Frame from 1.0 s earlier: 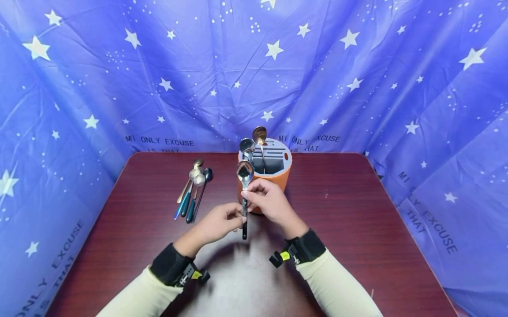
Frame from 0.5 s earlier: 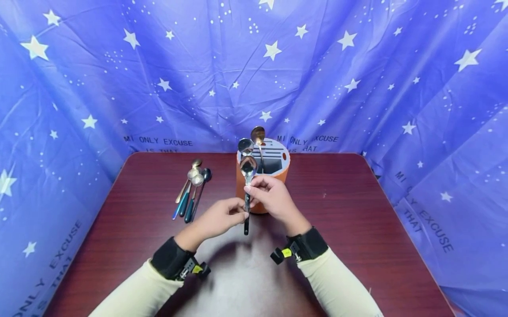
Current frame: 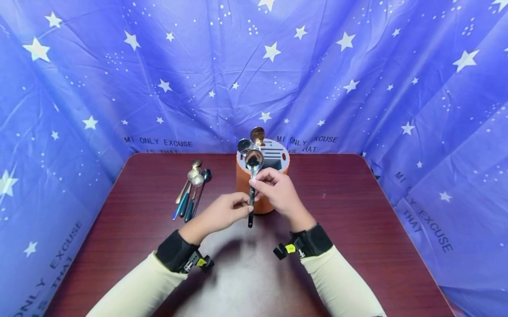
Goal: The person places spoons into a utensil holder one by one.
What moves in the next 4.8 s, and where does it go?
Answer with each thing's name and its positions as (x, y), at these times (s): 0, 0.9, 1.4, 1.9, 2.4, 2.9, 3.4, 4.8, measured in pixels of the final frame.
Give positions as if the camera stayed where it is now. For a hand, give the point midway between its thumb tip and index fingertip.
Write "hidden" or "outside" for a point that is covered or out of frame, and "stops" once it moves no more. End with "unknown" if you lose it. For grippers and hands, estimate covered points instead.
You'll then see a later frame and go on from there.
silver spoon: (252, 185) (259, 172) (262, 162) (263, 146) (264, 134) (262, 143) (258, 163) (249, 158)
left hand: (256, 210) (263, 199) (266, 190) (267, 175) (266, 159) (263, 163) (257, 163) (230, 193)
right hand: (256, 183) (264, 167) (267, 157) (268, 141) (269, 127) (267, 137) (263, 154) (242, 184)

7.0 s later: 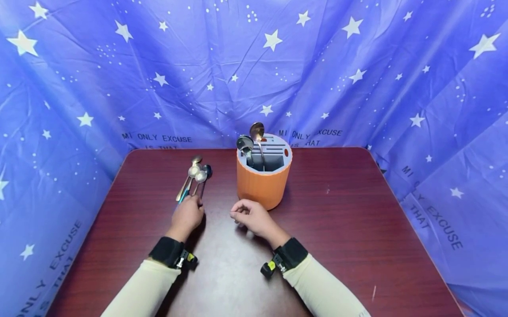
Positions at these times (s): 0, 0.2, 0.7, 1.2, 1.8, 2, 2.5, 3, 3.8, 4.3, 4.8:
long black spoon: (202, 190) (202, 190) (207, 196) (214, 206) (226, 224) (231, 232) (235, 242) (232, 243) (232, 242) (233, 242) (235, 237)
left hand: (204, 207) (204, 209) (211, 217) (222, 229) (233, 252) (238, 259) (244, 268) (238, 256) (237, 254) (239, 253) (240, 251)
right hand: (235, 216) (234, 216) (233, 217) (234, 218) (236, 220) (237, 222) (238, 225) (236, 227) (239, 230) (240, 228) (239, 223)

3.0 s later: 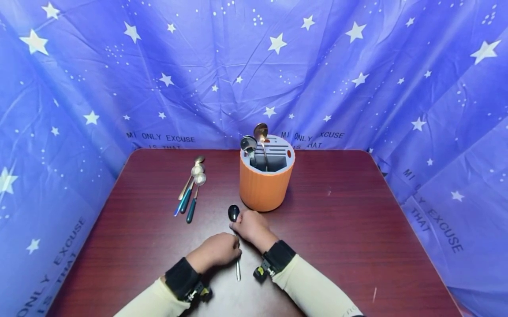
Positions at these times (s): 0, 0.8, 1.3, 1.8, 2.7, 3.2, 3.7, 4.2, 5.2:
long black spoon: (237, 240) (237, 240) (238, 239) (239, 234) (238, 226) (240, 220) (242, 216) (246, 209) (259, 187)
left hand: (240, 255) (239, 253) (240, 252) (242, 250) (242, 243) (242, 241) (243, 237) (247, 230) (258, 219)
right hand: (238, 226) (241, 229) (242, 228) (241, 222) (240, 216) (243, 209) (245, 205) (250, 199) (265, 177)

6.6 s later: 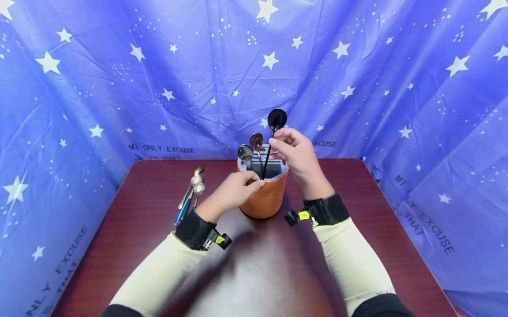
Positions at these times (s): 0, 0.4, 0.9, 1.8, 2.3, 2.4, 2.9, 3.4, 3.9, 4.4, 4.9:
long black spoon: (270, 146) (270, 141) (265, 146) (257, 163) (257, 157) stops
left hand: (266, 186) (265, 175) (262, 175) (261, 176) (255, 182) (254, 184) (243, 196) (236, 208) (229, 215) (212, 217) (203, 213)
right hand: (276, 138) (278, 132) (272, 135) (265, 156) (256, 168) (253, 171) (240, 187) (232, 200) (229, 210) (228, 214) (229, 215)

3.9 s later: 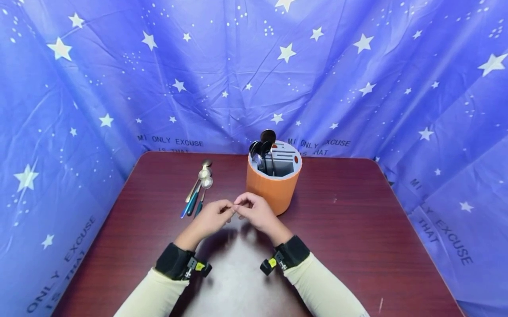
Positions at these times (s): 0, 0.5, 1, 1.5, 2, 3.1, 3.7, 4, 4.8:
gold spoon with dark green handle: (202, 202) (202, 202) (202, 202) (202, 202) (205, 200) (221, 220) (231, 227) (237, 228) (242, 232)
left hand: (238, 213) (221, 213) (211, 209) (205, 203) (207, 207) (226, 228) (236, 236) (242, 236) (245, 237)
right hand: (238, 208) (237, 211) (238, 213) (240, 212) (240, 212) (240, 215) (242, 219) (243, 222) (248, 226)

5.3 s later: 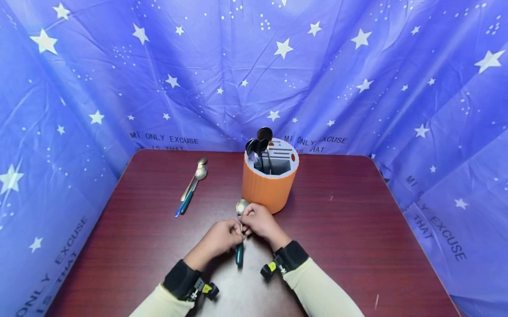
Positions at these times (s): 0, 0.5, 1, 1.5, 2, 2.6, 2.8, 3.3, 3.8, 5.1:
gold spoon with dark green handle: (240, 232) (240, 225) (242, 218) (248, 208) (257, 197) (265, 187) (268, 182) (279, 167) (283, 156) (268, 155)
left hand: (244, 239) (242, 237) (245, 231) (251, 221) (259, 212) (268, 201) (272, 197) (282, 181) (287, 171) (282, 167)
right hand: (245, 220) (243, 213) (244, 207) (251, 196) (259, 186) (268, 175) (271, 169) (283, 152) (288, 142) (290, 156)

